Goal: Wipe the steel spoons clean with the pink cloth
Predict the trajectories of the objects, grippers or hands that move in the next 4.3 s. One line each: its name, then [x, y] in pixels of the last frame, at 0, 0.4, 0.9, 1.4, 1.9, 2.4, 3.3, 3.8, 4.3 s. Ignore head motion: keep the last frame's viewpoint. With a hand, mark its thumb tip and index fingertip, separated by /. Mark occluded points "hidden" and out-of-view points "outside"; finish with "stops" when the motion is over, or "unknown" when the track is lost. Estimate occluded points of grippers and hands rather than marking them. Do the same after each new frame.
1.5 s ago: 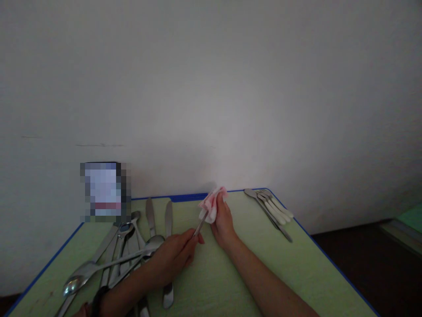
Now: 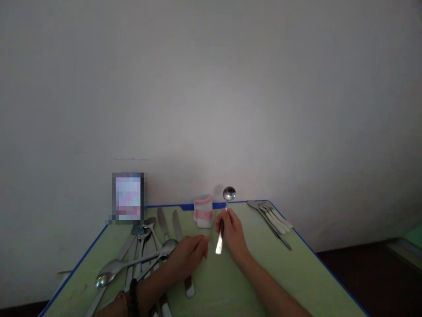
small round steel spoon: [224, 219] [266, 216] [264, 214] [262, 212] [260, 211] [261, 211] stops
left hand: [208, 236]/[205, 255] [211, 246]/[206, 263] [212, 248]/[206, 264] [211, 247]/[207, 263] [212, 248]/[206, 264] [212, 248]/[205, 264] [160, 237]/[155, 231] [168, 249]/[166, 244] unknown
right hand: [223, 209]/[220, 221] [264, 220]/[260, 218] [265, 216]/[264, 216] [263, 215]/[261, 212] [264, 214]/[260, 210] [258, 216]/[257, 210] [202, 237]/[196, 220] [204, 231]/[202, 220] [204, 230]/[202, 220]

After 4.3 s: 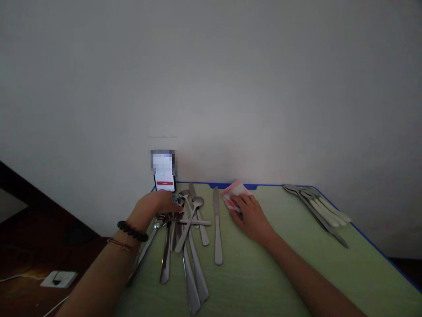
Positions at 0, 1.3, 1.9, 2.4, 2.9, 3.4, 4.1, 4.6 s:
pink and white cloth: [235, 193] [234, 194] [232, 194] [240, 191] [254, 183] [250, 188] [248, 199] [253, 195]
small round steel spoon: [188, 225] [188, 225] [215, 225] [208, 219] [224, 214] [230, 204] [234, 209] [241, 209]
right hand: [232, 209]/[230, 199] [225, 222]/[228, 196] [224, 225]/[226, 196] [235, 205]/[235, 193] [259, 187]/[254, 191] [261, 183]/[258, 188] [250, 192]/[245, 189] [254, 184]/[250, 185]

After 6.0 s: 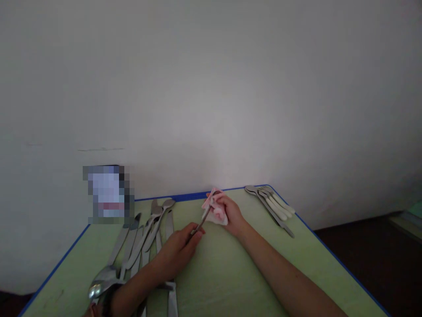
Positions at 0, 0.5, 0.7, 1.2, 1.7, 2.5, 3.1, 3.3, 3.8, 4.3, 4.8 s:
left hand: [202, 232]/[203, 237] [201, 231]/[196, 248] [201, 231]/[192, 253] [203, 234]/[195, 248] [201, 230]/[194, 252] [199, 228]/[188, 251] [198, 227]/[185, 248] [198, 226]/[183, 248] [198, 224]/[183, 247] [198, 223]/[184, 247] [196, 221]/[183, 243]
right hand: [217, 200]/[213, 193] [214, 197]/[210, 192] [213, 201]/[207, 195] [214, 196]/[207, 194] [220, 192]/[216, 192] [229, 189]/[217, 188] [224, 191]/[217, 191] [226, 189]/[216, 192] [237, 183]/[216, 188] [226, 187]/[214, 190] [221, 199]/[215, 193]

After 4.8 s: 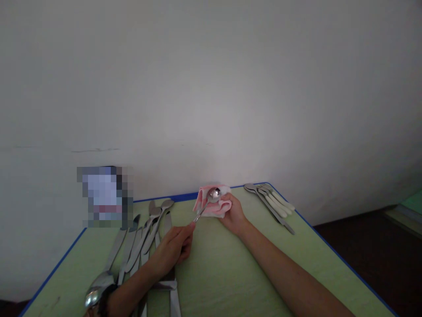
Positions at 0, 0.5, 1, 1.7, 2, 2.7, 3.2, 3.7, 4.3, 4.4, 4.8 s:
left hand: [195, 221]/[183, 245] [193, 220]/[183, 243] [194, 220]/[183, 244] [195, 221]/[184, 246] [196, 222]/[184, 246] [196, 222]/[185, 246] [194, 219]/[185, 243] [192, 220]/[189, 242] [193, 220]/[196, 218] [193, 223]/[196, 215] [196, 227]/[203, 227]
right hand: [221, 198]/[215, 193] [219, 195]/[219, 189] [218, 202]/[217, 195] [221, 190]/[214, 191] [219, 191]/[212, 193] [217, 189]/[212, 191] [219, 188]/[209, 190] [225, 186]/[215, 187] stops

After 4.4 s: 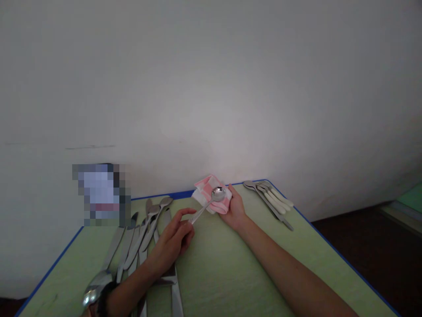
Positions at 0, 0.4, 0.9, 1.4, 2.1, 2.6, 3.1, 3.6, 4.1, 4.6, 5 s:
pink and white cloth: [212, 195] [210, 197] [208, 200] stops
small round steel spoon: [202, 210] [202, 211] [202, 211] [201, 209] [201, 214] [201, 218] [206, 223] [207, 222] [206, 218] [208, 219] [209, 223]
left hand: [192, 220]/[195, 212] [195, 224]/[202, 224] [196, 224]/[202, 224] [198, 225]/[204, 225] [202, 232]/[208, 228] [197, 249]/[209, 222] [199, 266]/[214, 230] [207, 267]/[217, 234] [205, 255]/[216, 230] [208, 259]/[218, 238] [206, 263]/[218, 243]
right hand: [226, 183]/[216, 182] [223, 183]/[212, 185] [220, 184]/[210, 187] stops

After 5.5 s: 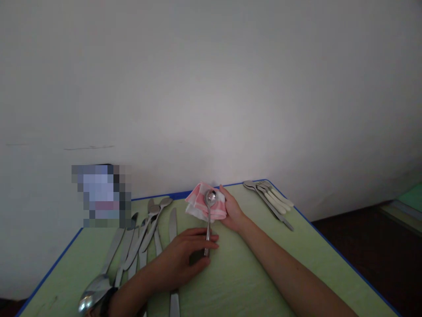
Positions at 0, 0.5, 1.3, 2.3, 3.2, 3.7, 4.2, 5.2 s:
left hand: [207, 259]/[220, 246] [208, 257]/[220, 242] [206, 262]/[219, 244] [207, 268]/[219, 241] [207, 260]/[218, 237] [207, 258]/[218, 236] [206, 263]/[219, 237] [206, 259]/[218, 237]

